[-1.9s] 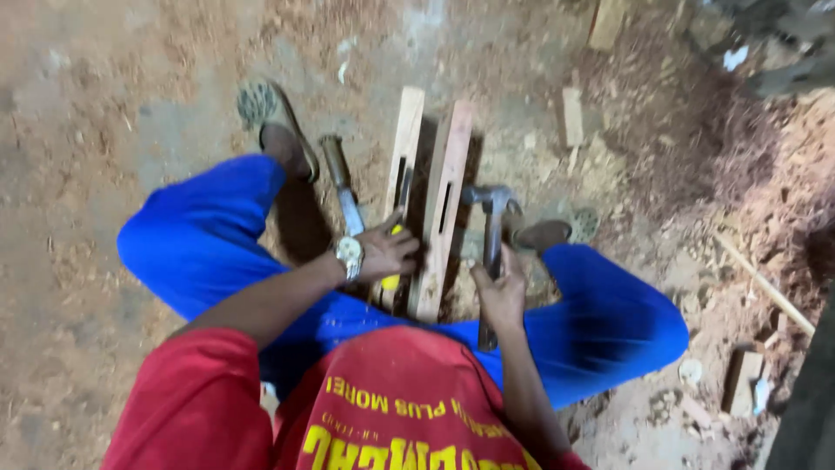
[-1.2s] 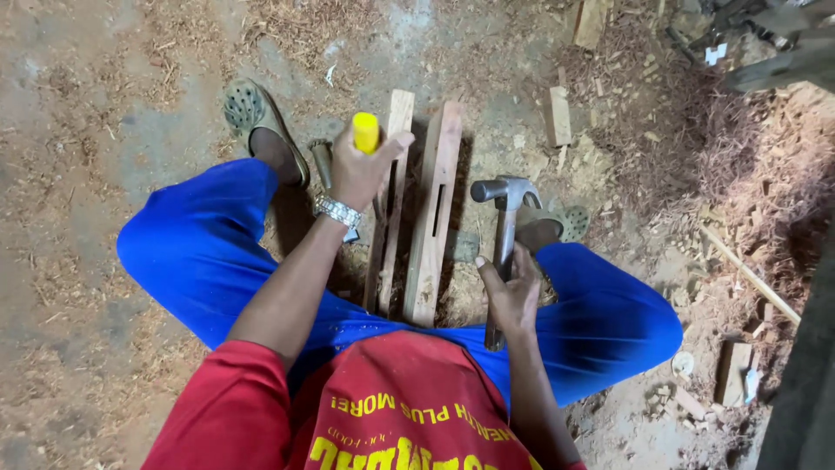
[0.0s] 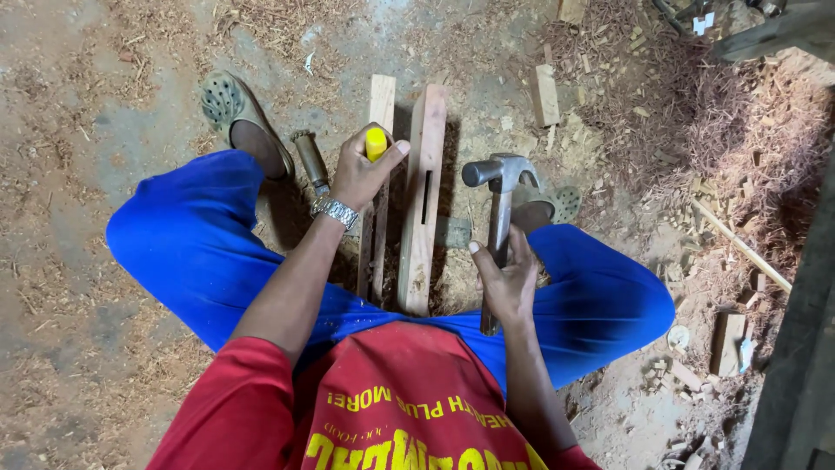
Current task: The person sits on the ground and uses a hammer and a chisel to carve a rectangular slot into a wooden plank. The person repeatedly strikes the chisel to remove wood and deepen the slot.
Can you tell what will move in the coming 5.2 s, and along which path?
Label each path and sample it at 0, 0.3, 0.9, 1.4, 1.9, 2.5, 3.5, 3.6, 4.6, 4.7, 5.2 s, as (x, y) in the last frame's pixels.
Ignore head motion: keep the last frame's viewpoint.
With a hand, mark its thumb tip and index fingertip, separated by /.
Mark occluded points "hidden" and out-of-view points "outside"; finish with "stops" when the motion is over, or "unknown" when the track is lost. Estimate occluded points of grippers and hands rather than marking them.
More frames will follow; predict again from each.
claw hammer: (498, 225) (492, 223) (426, 190) (428, 202) (420, 207) (419, 218) (429, 216) (435, 221) (464, 243) stops
yellow-handled chisel: (377, 154) (378, 158) (382, 177) (386, 190) hidden hidden (386, 196) (388, 199) (368, 154) (376, 115) (388, 250)
left hand: (406, 146)/(391, 153) (408, 150)/(389, 160) (404, 178)/(398, 167) (408, 190)/(403, 170) (406, 195)/(406, 182) (398, 205)/(392, 183) (409, 203)/(404, 186) (410, 204)/(405, 187) (399, 149)/(387, 162) (402, 107)/(391, 122) (420, 256)/(400, 253)
right hand: (473, 245)/(489, 228) (468, 246)/(485, 228) (442, 225)/(439, 176) (442, 237)/(440, 177) (436, 244)/(436, 183) (436, 253)/(438, 196) (433, 249)/(447, 208) (433, 251)/(448, 216) (442, 259)/(450, 250) (442, 258)/(450, 250) (441, 251)/(450, 245)

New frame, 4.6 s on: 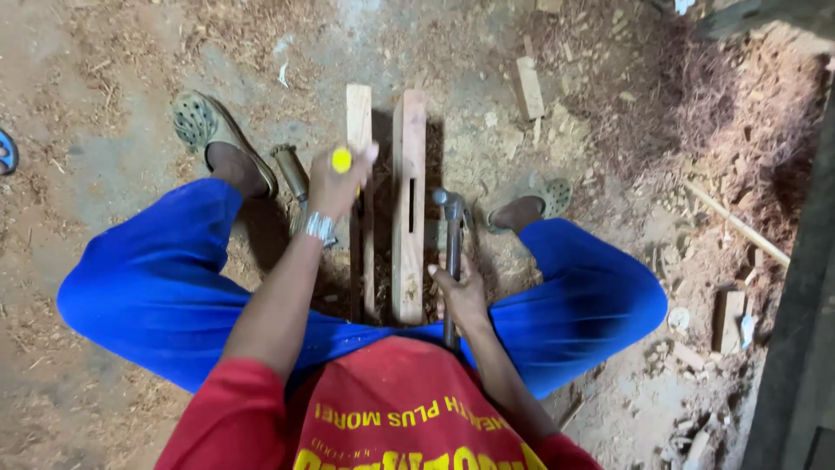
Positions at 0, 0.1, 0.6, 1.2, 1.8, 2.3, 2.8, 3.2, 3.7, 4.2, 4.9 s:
claw hammer: (453, 248) (453, 244) (451, 241) (470, 253) (471, 246) (437, 229) (424, 238) (415, 246) (413, 249) (410, 243) (416, 247)
yellow-handled chisel: (344, 167) (350, 124) (373, 265) (365, 182) (383, 192) (374, 190) (379, 216) hidden hidden hidden (357, 180)
left hand: (376, 158)/(366, 173) (377, 113)/(367, 130) (407, 269)/(386, 268) (402, 179)/(384, 183) (416, 192)/(395, 192) (399, 205)/(400, 194) (400, 215)/(400, 197) (398, 214)/(393, 211) (394, 219)/(389, 214) (384, 211)/(385, 209) (384, 186)/(390, 171)
right hand: (432, 267)/(440, 256) (432, 266)/(440, 256) (430, 259)/(440, 251) (445, 267)/(454, 257) (447, 265)/(464, 244) (441, 258)/(452, 215) (433, 270)/(438, 215) (428, 270)/(438, 224) (426, 272)/(437, 223) (422, 265)/(430, 217) (418, 273)/(428, 228)

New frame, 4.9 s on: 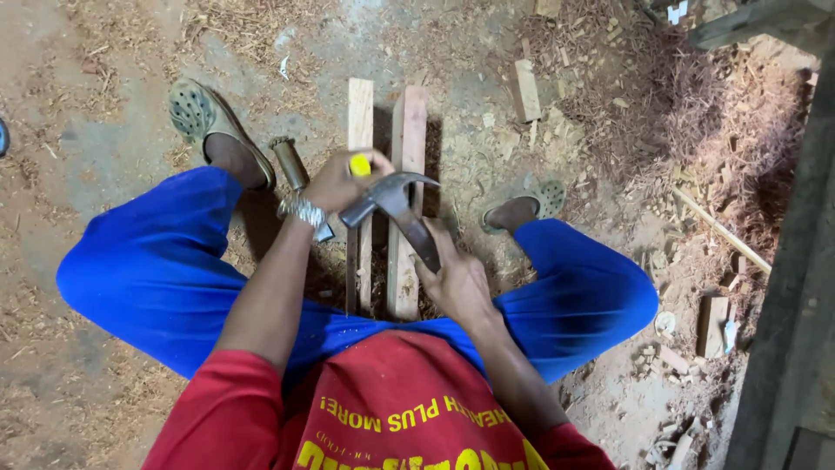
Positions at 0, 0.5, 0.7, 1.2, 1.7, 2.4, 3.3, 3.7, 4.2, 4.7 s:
claw hammer: (417, 235) (460, 231) (463, 234) (468, 225) (462, 236) (478, 242) (483, 112) (472, 8) (411, 54) (423, 54)
yellow-handled chisel: (360, 168) (361, 225) (357, 235) (352, 156) (356, 253) (375, 244) (361, 78) (376, 78) (371, 102) (376, 121)
left hand: (387, 175)/(393, 162) (387, 223)/(385, 214) (389, 238)/(380, 230) (376, 145)/(363, 153) (374, 267)/(382, 249) (386, 251)/(397, 237) (389, 67)/(378, 73) (400, 69)/(391, 71) (395, 94)/(387, 102) (401, 103)/(393, 111)
right hand: (418, 260)/(430, 217) (450, 257)/(465, 235) (450, 255)/(467, 237) (450, 247)/(467, 236) (442, 255)/(462, 246) (453, 258)/(476, 244) (480, 139)/(492, 99) (457, 17)/(466, 0) (424, 70)/(414, 51) (447, 83)/(429, 49)

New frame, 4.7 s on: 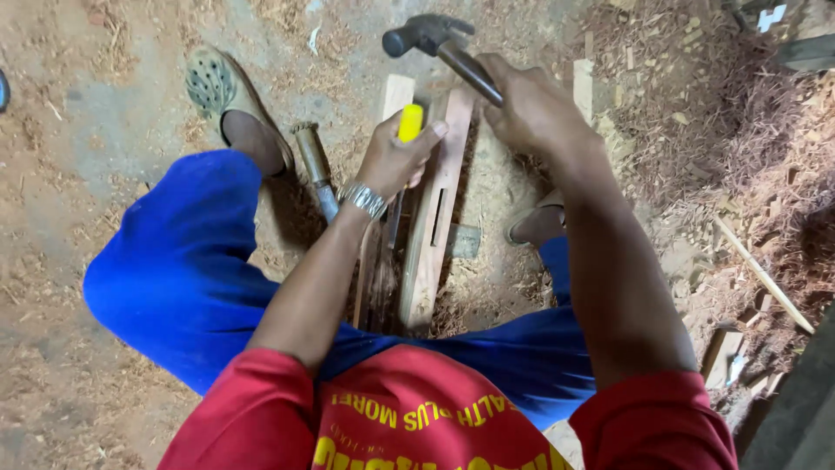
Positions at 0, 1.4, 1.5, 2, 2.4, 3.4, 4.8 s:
claw hammer: (472, 73) (517, 5) (505, 12) (476, 40) (506, 37) (483, 61) (584, 50)
yellow-handled chisel: (407, 138) (404, 79) (404, 81) (401, 87) (401, 103) (415, 89) (389, 138)
left hand: (438, 123)/(428, 128) (432, 74)/(421, 75) (429, 77)/(420, 77) (426, 84)/(419, 89) (428, 102)/(417, 100) (435, 95)/(431, 92) (420, 128)/(405, 142)
right hand: (495, 111)/(479, 67) (505, 36)/(505, 10) (491, 41)/(496, 24) (482, 67)/(479, 48) (502, 62)/outside (497, 85)/(497, 44) (569, 61)/outside

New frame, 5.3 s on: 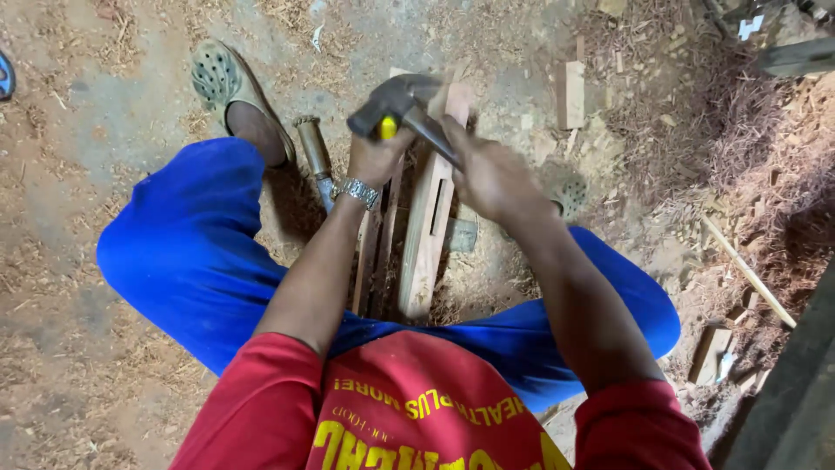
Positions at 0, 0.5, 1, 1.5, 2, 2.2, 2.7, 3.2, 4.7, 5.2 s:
claw hammer: (437, 137) (489, 96) (556, 43) (460, 172) (542, 147) (558, 129) (475, 149) (595, 78) (509, 261) (432, 239)
yellow-handled chisel: (388, 132) (403, 116) (405, 111) (386, 254) (399, 143) (409, 147) (412, 145) (410, 125) (380, 187) (382, 185)
left hand: (417, 125)/(406, 135) (430, 114)/(420, 123) (431, 111)/(420, 118) (421, 242)/(397, 244) (431, 164)/(410, 170) (439, 160)/(420, 162) (439, 150)/(428, 150) (436, 127)/(427, 120) (415, 188)/(398, 192) (411, 202)/(409, 182)

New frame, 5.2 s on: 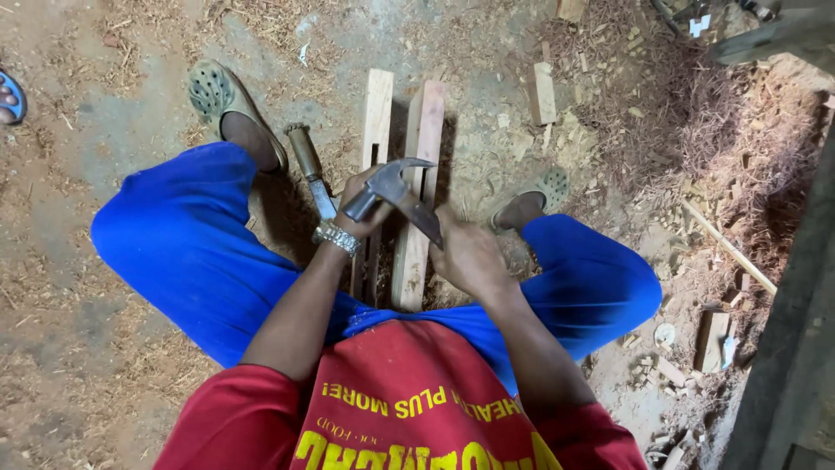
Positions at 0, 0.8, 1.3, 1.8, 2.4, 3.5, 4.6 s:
claw hammer: (421, 219) (456, 250) (456, 248) (467, 248) (480, 245) (443, 237) (463, 241)
yellow-handled chisel: (373, 178) (376, 176) (377, 178) (390, 171) (402, 173) (402, 190) (387, 203)
left hand: (402, 195)/(399, 177) (404, 180)/(393, 183) (404, 167)/(391, 185) (419, 178)/(404, 181) (432, 179)/(414, 182) (415, 205)/(413, 198) (410, 203)/(400, 203)
right hand: (437, 242)/(443, 219) (442, 274)/(456, 258) (446, 275)/(455, 264) (450, 268)/(463, 262) (458, 259)/(475, 251) (447, 263)/(462, 241) (449, 259)/(461, 232)

